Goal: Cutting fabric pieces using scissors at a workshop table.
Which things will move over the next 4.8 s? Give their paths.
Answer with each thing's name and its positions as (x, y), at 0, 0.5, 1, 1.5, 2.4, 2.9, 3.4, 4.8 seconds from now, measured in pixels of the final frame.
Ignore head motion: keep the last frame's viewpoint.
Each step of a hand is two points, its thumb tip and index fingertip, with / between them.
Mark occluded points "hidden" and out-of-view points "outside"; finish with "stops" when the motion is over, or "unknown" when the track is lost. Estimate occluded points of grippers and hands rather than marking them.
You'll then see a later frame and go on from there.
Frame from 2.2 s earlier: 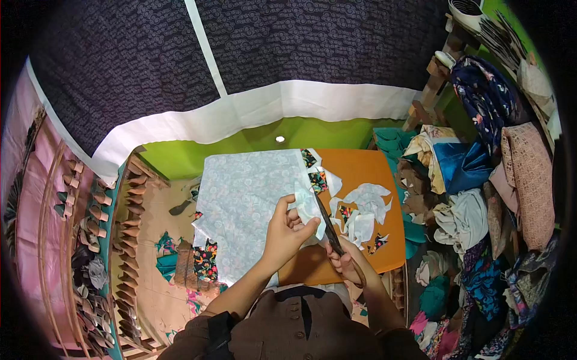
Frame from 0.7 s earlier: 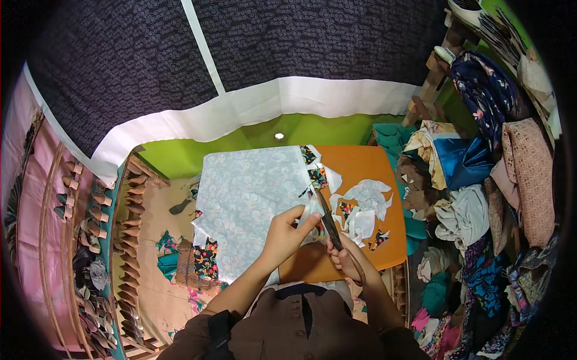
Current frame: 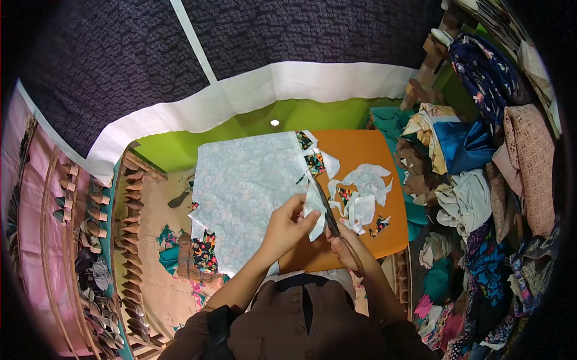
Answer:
large metal scissors: (334, 229) (336, 232) (336, 240) (334, 239) (332, 239) stops
left hand: (316, 210)/(315, 209) (311, 211)/(312, 213) (312, 211)/(308, 211) (313, 213)/(304, 214) (315, 215)/(299, 227) (317, 222)/(300, 230) (312, 215)/(305, 218) (318, 219)/(313, 216)
right hand: (333, 241)/(328, 234) (340, 240)/(329, 237) (349, 247)/(329, 245) (347, 247)/(327, 244) (338, 245)/(321, 245) (339, 245)/(317, 239) (327, 253)/(324, 245) (331, 244)/(317, 241)

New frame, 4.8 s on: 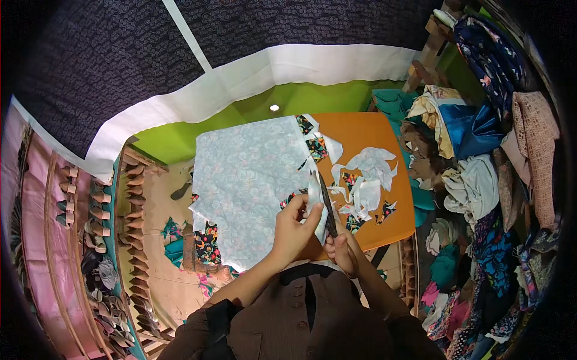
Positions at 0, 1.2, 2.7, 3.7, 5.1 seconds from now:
left hand: (321, 208)/(316, 204) (310, 207)/(309, 205) (317, 207)/(312, 206) (314, 209)/(311, 203) (318, 211)/(303, 220)
right hand: (336, 234)/(321, 230) (328, 243)/(325, 237) (335, 237)/(327, 238) (322, 245)/(325, 234) (332, 238)/(325, 237)

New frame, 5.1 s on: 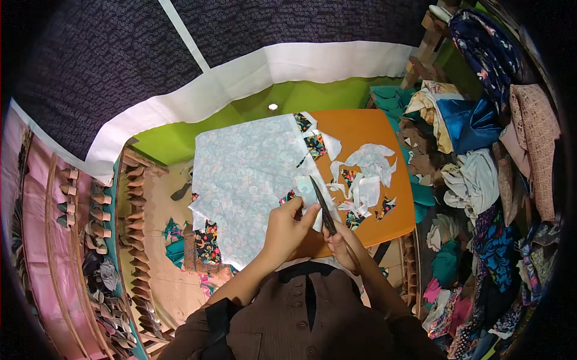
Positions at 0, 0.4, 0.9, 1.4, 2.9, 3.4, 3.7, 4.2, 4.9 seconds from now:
curved pale fabric cutout: (308, 194) (307, 194) (311, 191) (309, 190) (310, 195) (310, 197) (311, 202) (312, 204) (313, 221)
left hand: (317, 207)/(302, 216) (316, 207)/(304, 216) (313, 197)/(311, 197) (313, 198)/(312, 196) (314, 202)/(308, 210) (315, 204)/(311, 207) (319, 208)/(317, 203) (316, 203)/(311, 207) (316, 210)/(302, 219)
right hand: (332, 233)/(324, 234) (339, 234)/(324, 232) (330, 236)/(325, 233) (339, 233)/(325, 231) (347, 231)/(325, 240) (346, 230)/(327, 237) (345, 233)/(328, 232) stops

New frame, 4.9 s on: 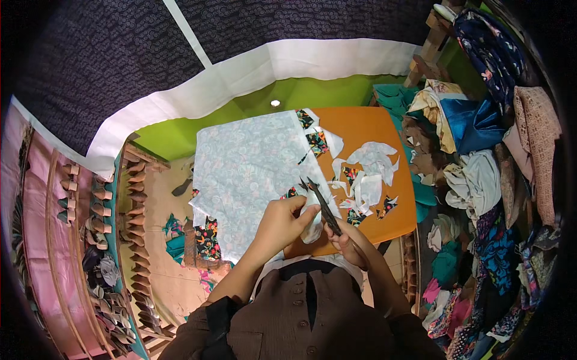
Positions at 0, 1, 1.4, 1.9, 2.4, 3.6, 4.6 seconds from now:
large metal scissors: (334, 227) (336, 228) (338, 228) (337, 227) (337, 228) (345, 225) (357, 212)
curved pale fabric cutout: (313, 219) (313, 221) (314, 224) (312, 224) (309, 226) (322, 219) (337, 214)
left hand: (316, 207)/(302, 217) (312, 202)/(307, 206) (314, 205)/(309, 206) (314, 209)/(308, 212) (312, 213)/(305, 218) (319, 203)/(316, 205) (330, 198)/(326, 201)
right hand: (344, 235)/(328, 234) (340, 237)/(331, 233) (339, 243)/(332, 233) (335, 243)/(333, 233) (329, 247)/(335, 233) (343, 239)/(337, 231) (360, 221)/(345, 224)

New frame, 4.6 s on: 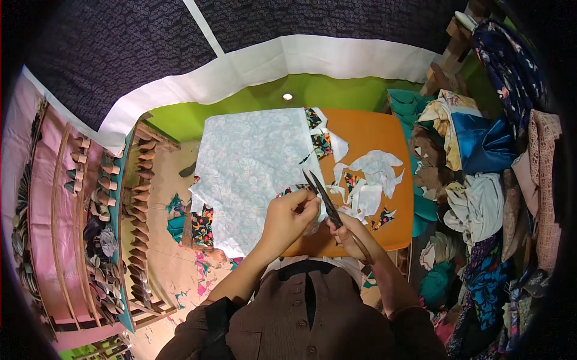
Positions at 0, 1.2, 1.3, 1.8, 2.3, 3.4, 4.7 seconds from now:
large metal scissors: (337, 220) (327, 209) (326, 209) (328, 219) (328, 219) (328, 219) (320, 208)
curved pale fabric cutout: (316, 219) (290, 203) (291, 203) (310, 216) (354, 190) (379, 170) (379, 170)
bunch of white and floral fabric scraps: (365, 198) (365, 198) (365, 198) (365, 198) (365, 198) (364, 189) (341, 148)
left hand: (317, 201)/(313, 203) (276, 174)/(287, 179) (276, 174)/(286, 181) (308, 190)/(313, 196) (335, 172)/(338, 173) (381, 216)/(385, 206) (293, 206)/(288, 205)
right hand: (341, 229)/(330, 229) (326, 218)/(335, 202) (325, 219)/(333, 202) (325, 219)/(322, 207) (374, 199)/(372, 192) (378, 192)/(370, 184) (326, 225)/(330, 211)

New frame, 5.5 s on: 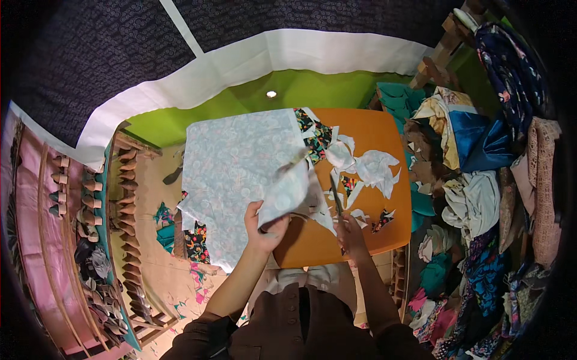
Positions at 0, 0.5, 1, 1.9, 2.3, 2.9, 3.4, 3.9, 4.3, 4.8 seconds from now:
large metal scissors: (340, 212) (339, 215) (361, 191) (374, 199) (344, 185) (358, 196) (346, 197) (386, 185) (398, 176) (388, 176)
large floral fabric sheet with pale backing: (242, 176) (244, 180) (246, 184) (252, 184) (247, 187) (245, 182) (250, 182) (256, 181) stops
left hand: (263, 203)/(280, 192) (320, 234)/(312, 235) (319, 223)/(333, 229) (305, 213)/(317, 204) (296, 220)/(307, 216) (285, 208)/(302, 205) (283, 201)/(304, 191) (301, 194)/(322, 184) (297, 201)/(308, 196) (327, 203)/(331, 193)
right hand: (336, 226)/(338, 219) (323, 222)/(329, 212) (348, 205)/(345, 193) (355, 200)/(354, 201) (328, 177)/(330, 181) (341, 198)/(341, 197) (332, 203)/(331, 203) (357, 203)/(362, 185) (369, 192)/(371, 176) (362, 198)/(356, 177)

